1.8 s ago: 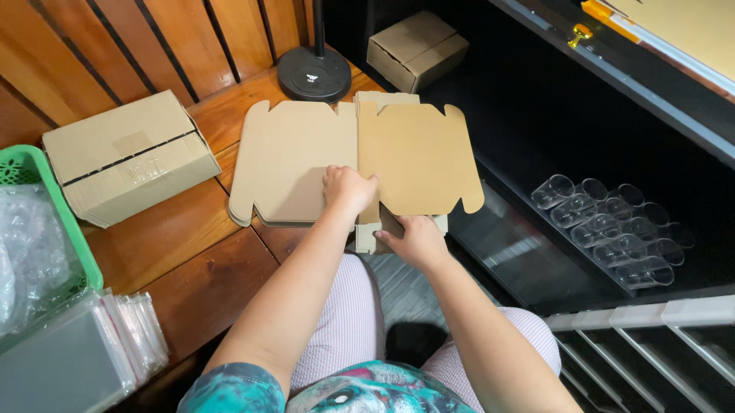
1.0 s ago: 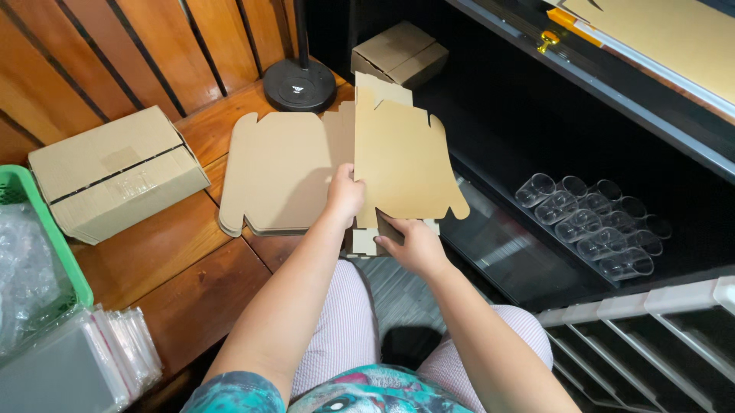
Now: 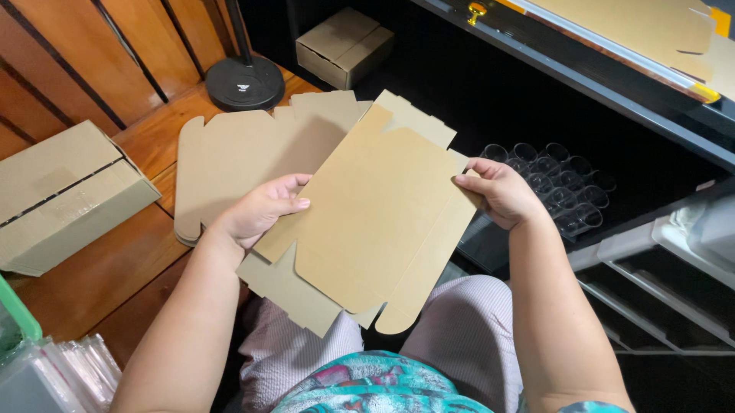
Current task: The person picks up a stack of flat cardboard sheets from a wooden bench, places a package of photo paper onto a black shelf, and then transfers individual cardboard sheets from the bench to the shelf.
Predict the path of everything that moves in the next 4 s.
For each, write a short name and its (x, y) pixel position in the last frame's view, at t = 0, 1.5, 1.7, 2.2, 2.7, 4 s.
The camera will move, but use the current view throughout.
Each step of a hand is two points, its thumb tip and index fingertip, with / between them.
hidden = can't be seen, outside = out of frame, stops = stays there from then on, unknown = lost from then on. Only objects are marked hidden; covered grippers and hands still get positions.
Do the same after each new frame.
flat die-cut cardboard sheet: (365, 216) (369, 151) (398, 132) (567, 20) outside outside
left hand: (315, 210)/(326, 187) (286, 198)/(256, 168) (299, 179)/(257, 131) (437, 55)/(418, 3) outside outside
right hand: (455, 184)/(453, 173) (450, 214)/(464, 184) (484, 213)/(501, 172) (651, 144)/(687, 78) (710, 47)/outside (669, 57)/(704, 47)

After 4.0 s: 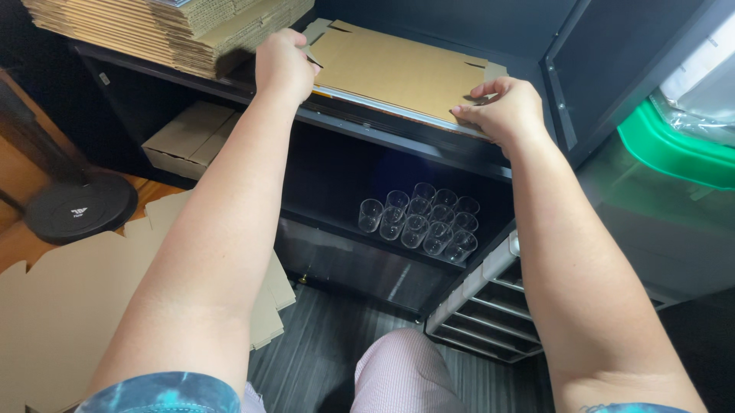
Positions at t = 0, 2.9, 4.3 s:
flat die-cut cardboard sheet: (396, 71) (287, 110) (287, 110)
left hand: (318, 71)/(307, 39) (56, 411)/(20, 408) outside

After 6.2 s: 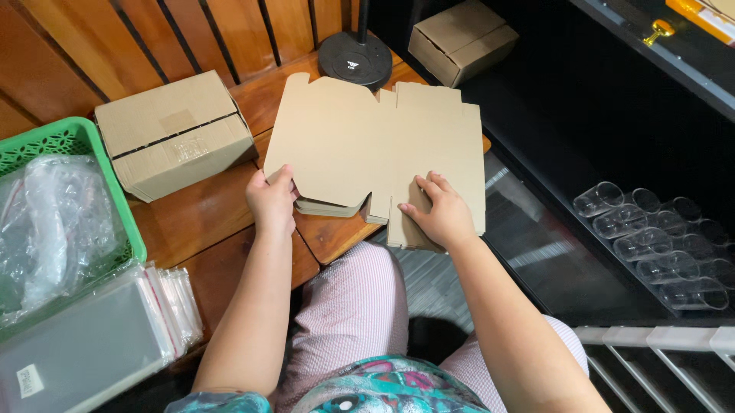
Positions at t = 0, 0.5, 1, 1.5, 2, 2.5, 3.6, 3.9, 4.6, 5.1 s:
flat die-cut cardboard sheet: (381, 151) (393, 149) (438, 138) (454, 152) (453, 155) (442, 139) (474, 159) (648, 127) outside outside
left hand: (293, 168)/(286, 169) (303, 154)/(359, 143) (421, 190)/(408, 177) (421, 195)/(409, 180) (431, 180)/(407, 173) (441, 157)/(427, 157) (350, 160)/(345, 169) (459, 144)/(448, 145) outside outside
right hand: (402, 212)/(418, 185) (401, 214)/(416, 184) (404, 216)/(422, 202) (406, 205)/(422, 182) (447, 201)/(454, 195) (481, 202)/(493, 204) (565, 267)/(620, 220) outside outside outside

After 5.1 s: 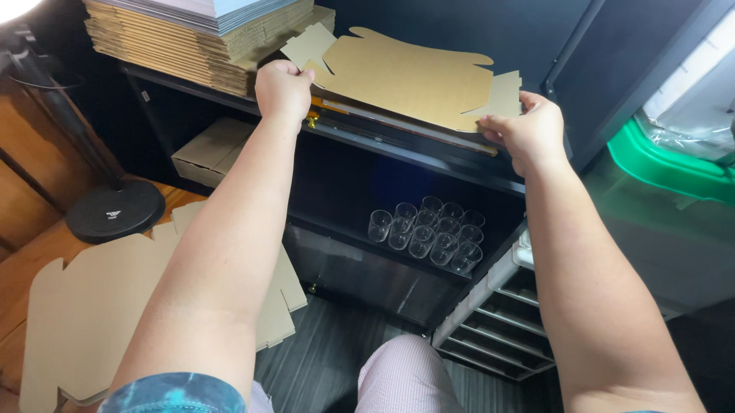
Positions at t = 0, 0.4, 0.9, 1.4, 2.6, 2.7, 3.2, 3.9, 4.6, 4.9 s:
flat die-cut cardboard sheet: (404, 80) (406, 88) (401, 94) (405, 93) (406, 102) stops
flat die-cut cardboard sheet: (126, 293) (126, 293) (126, 293) (126, 293) (126, 293) (126, 293) (126, 293) (126, 293) (120, 306) (116, 303)
left hand: (312, 73)/(296, 90) (318, 80)/(301, 96) (319, 87)/(299, 103) (318, 90)/(283, 89) (66, 395)/(31, 394) (63, 401)/(21, 403) (63, 402)/(9, 405) (56, 396)/(11, 400) (42, 393)/outside (5, 375)/(16, 347)
right hand: (482, 125)/(494, 106) (481, 131)/(497, 111) (484, 136)/(523, 104) (482, 137)/(521, 108) (258, 315)/(253, 299) (244, 327)/(238, 309) (222, 338)/(219, 309) stops

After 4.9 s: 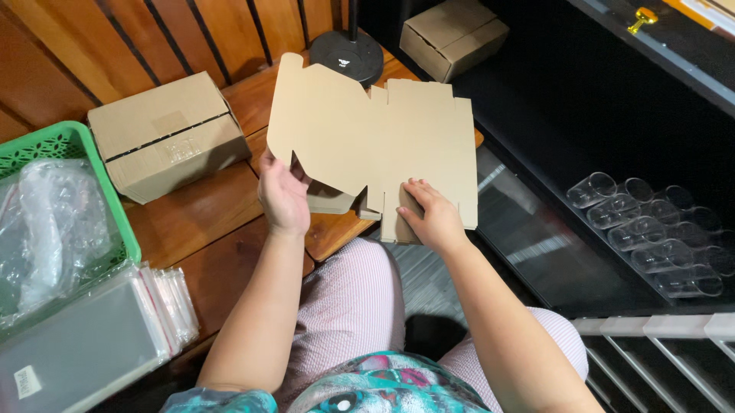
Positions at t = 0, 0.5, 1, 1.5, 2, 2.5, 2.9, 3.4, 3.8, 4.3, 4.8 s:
flat die-cut cardboard sheet: (377, 147) (437, 139) (446, 149) (449, 149) (447, 149) (440, 174) (428, 215) (433, 138) (430, 144) (599, 68) outside
left hand: (277, 163)/(284, 145) (407, 184)/(401, 173) (408, 181)/(395, 177) (419, 177)/(403, 176) (409, 175)/(402, 157) (377, 184)/(385, 163) (357, 183)/(375, 172) (297, 152)/(337, 146) (355, 177)/(336, 151) (434, 87)/(419, 58) outside
right hand: (402, 216)/(404, 191) (401, 217)/(411, 205) (407, 218)/(416, 202) (408, 218)/(412, 195) (427, 215)/(423, 204) (554, 154)/(566, 143) (519, 199)/(516, 174) (516, 167)/(535, 154) (523, 175)/(538, 162) (730, 156)/outside outside

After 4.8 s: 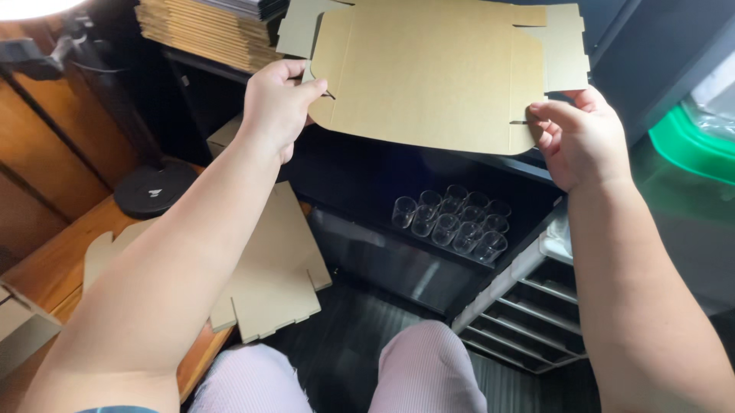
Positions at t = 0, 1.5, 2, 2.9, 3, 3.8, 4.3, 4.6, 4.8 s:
flat die-cut cardboard sheet: (427, 69) (438, 79) (439, 77) (432, 81) stops
left hand: (323, 88)/(313, 73) (373, 56)/(365, 53) (382, 78)/(371, 71) (366, 57)/(353, 51) (345, 55)/(335, 49) (169, 320)/(161, 313) (188, 333)/(179, 326) (186, 331)/(180, 323) (170, 336)/(163, 328)
right hand: (536, 113)/(558, 100) (504, 113)/(517, 98) (503, 115)/(521, 99) (510, 93)/(533, 80) (529, 71)/(549, 67) (325, 256)/(327, 250) (252, 312)/(248, 289) stops

